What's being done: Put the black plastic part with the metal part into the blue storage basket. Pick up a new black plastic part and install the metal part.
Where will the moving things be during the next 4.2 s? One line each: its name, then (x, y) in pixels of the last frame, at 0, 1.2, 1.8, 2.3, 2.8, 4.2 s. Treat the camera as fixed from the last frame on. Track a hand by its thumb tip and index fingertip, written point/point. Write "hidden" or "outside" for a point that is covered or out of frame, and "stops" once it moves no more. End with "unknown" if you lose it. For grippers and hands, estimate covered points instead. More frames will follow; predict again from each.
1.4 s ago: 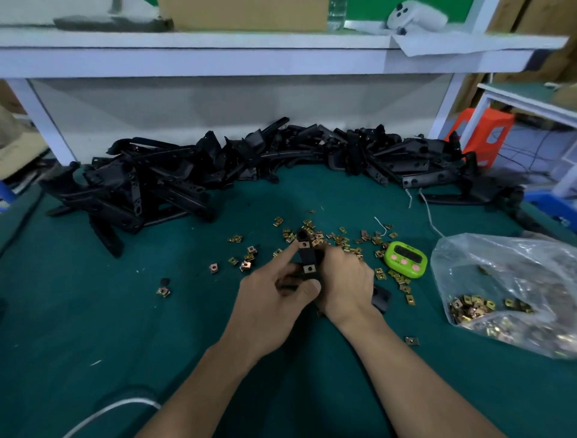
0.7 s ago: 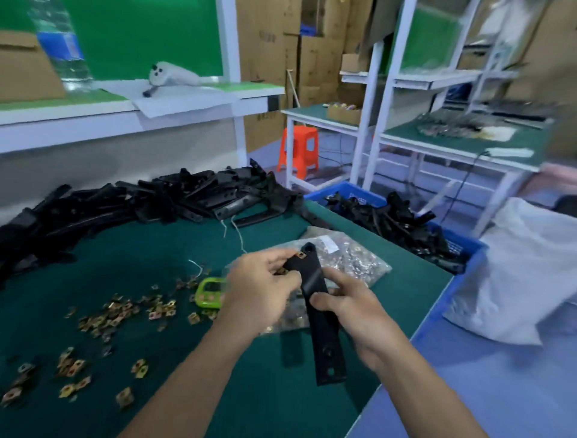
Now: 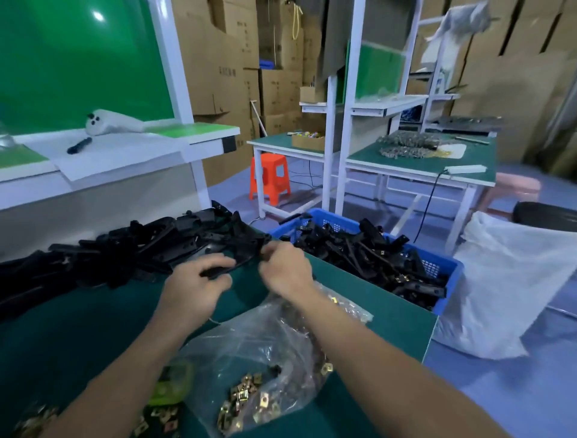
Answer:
black plastic bracket: hidden hidden hidden (13, 425) (31, 427) outside
left hand: (230, 276)/(239, 261) outside outside outside outside outside
right hand: (264, 266)/(258, 260) outside outside outside outside/(64, 424) outside

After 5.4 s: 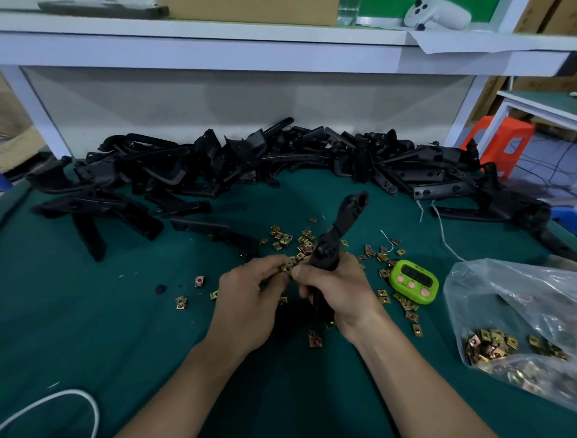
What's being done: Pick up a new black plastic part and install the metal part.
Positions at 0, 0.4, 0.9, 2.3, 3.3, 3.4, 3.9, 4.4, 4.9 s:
black plastic bracket: (328, 250) (309, 254) (314, 250) (319, 245) (335, 243) (337, 243) (325, 242) (339, 244) (331, 241)
brass metal clip: (288, 266) hidden hidden (291, 283) (296, 273) (296, 273) (291, 276) (268, 251) (280, 258)
left hand: (282, 275)/(298, 263) (269, 281)/(290, 284) (282, 279)/(297, 296) (289, 289)/(294, 298) (293, 272)/(299, 271) (293, 274)/(301, 274) (287, 273)/(299, 260) (267, 258)/(274, 254) (274, 258)/(287, 259)
right hand: (291, 269)/(297, 278) (286, 281)/(294, 281) (294, 281)/(302, 287) (301, 284)/(319, 291) (300, 274)/(306, 277) (299, 277)/(306, 280) (293, 279)/(306, 284) (309, 280)/(316, 281) (338, 273)/(337, 259)

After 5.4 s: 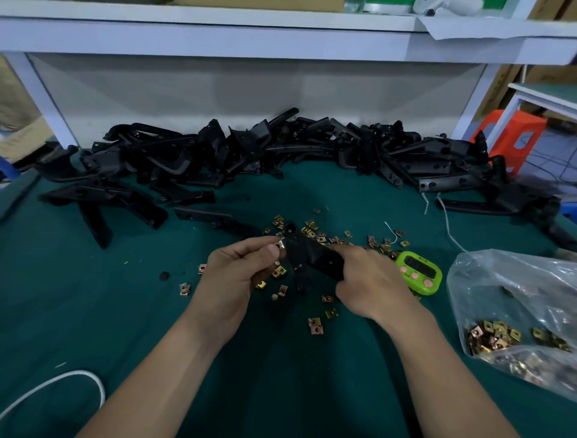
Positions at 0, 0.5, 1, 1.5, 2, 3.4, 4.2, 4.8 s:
black plastic bracket: (317, 257) (316, 262) (311, 272) (304, 265) (328, 241) (327, 245) (323, 247) (320, 252)
brass metal clip: (280, 246) (281, 256) (278, 274) (294, 246) (306, 223) (304, 230) (300, 234) (296, 244)
left hand: (277, 250)/(282, 241) (282, 258)/(283, 250) (285, 285)/(282, 284) (282, 258)/(286, 245) (288, 282)/(286, 285) (290, 267)/(292, 268) (294, 271)/(297, 259) (293, 277)/(295, 247)
right hand: (349, 282)/(322, 249) (350, 286)/(325, 267) (350, 281)/(337, 273) (338, 278)/(323, 266) (351, 271)/(338, 246) (350, 275)/(335, 262) (344, 274)/(335, 254) (347, 275)/(335, 259)

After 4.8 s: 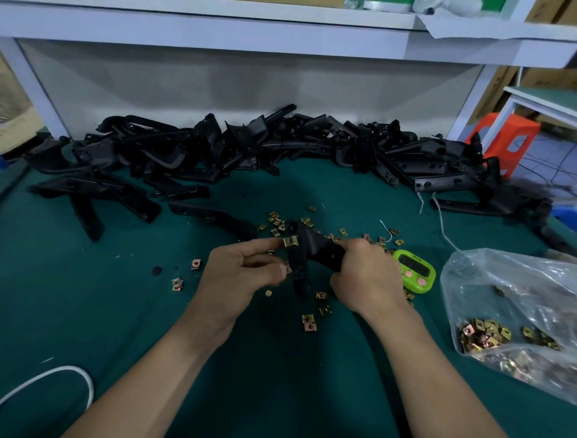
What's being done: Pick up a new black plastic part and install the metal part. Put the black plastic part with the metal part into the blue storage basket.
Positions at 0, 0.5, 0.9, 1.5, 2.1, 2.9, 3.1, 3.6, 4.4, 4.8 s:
black plastic bracket: (315, 249) (307, 249) (308, 245) (304, 248) (313, 244) (305, 244) (305, 244) (363, 240) outside hidden
brass metal clip: (291, 241) (280, 243) (285, 234) (284, 239) (292, 225) (284, 228) (282, 231) (323, 197) hidden hidden
brass metal clip: (288, 269) (291, 271) hidden hidden (291, 254) (281, 257) (276, 260) hidden hidden hidden
left hand: (287, 273)/(290, 243) (291, 274)/(291, 246) (289, 260)/(291, 226) (298, 260)/(284, 228) (305, 273)/(289, 227) (293, 267)/(280, 220) (295, 267)/(277, 219) (326, 229)/(329, 209) outside outside
right hand: (341, 272)/(330, 257) (343, 268)/(333, 256) (327, 271)/(330, 258) (326, 276)/(326, 266) (321, 272)/(335, 268) (320, 271)/(323, 261) (325, 272)/(330, 269) (363, 298)/(368, 278) outside outside

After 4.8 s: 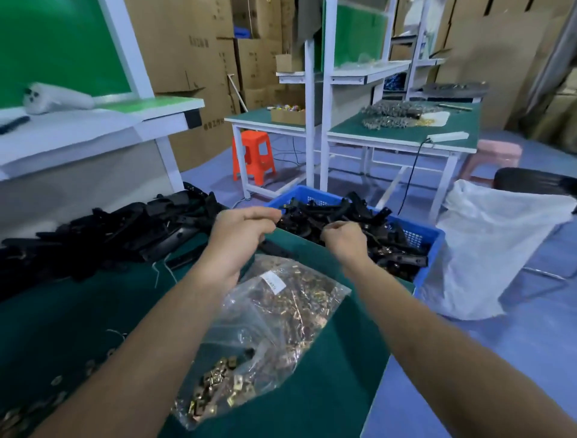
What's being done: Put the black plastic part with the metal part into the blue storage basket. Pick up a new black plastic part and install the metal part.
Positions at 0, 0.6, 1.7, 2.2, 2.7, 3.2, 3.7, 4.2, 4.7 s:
left hand: (271, 227)/(282, 214) outside/(14, 369) outside outside outside outside outside outside outside
right hand: (325, 236)/(320, 238) (63, 383)/(36, 387) outside (7, 437)/outside outside outside/(17, 430) outside outside outside

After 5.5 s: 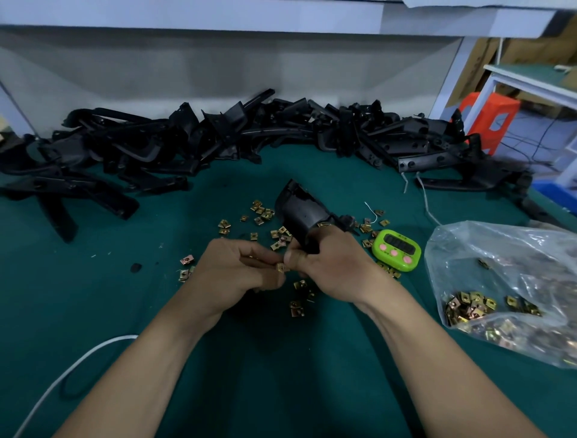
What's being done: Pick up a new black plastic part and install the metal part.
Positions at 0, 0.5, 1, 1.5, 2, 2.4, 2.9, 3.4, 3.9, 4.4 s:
black plastic bracket: (308, 215) (303, 243) (295, 235) (309, 218) (307, 239) (309, 243) (308, 244) (311, 243) (305, 250) (306, 250)
brass metal clip: (281, 267) (278, 261) (279, 254) (278, 254) (250, 235) (268, 241) (275, 245) (272, 243) (274, 248) (274, 250)
left hand: (286, 284)/(286, 265) (276, 267)/(278, 250) (274, 256)/(282, 251) (272, 251)/(282, 247) (255, 239)/(252, 228) (264, 244)/(270, 237) (271, 249)/(274, 244) (270, 258)/(267, 242) (279, 266)/(271, 251) (280, 269)/(272, 255)
right hand: (285, 249)/(291, 260) (286, 269)/(293, 268) (287, 260)/(305, 270) (285, 257)/(295, 260) (313, 257)/(307, 258) (320, 250)/(321, 243) (323, 251)/(324, 249) (328, 250)/(327, 247) (332, 251)/(321, 250) (337, 248)/(322, 245)

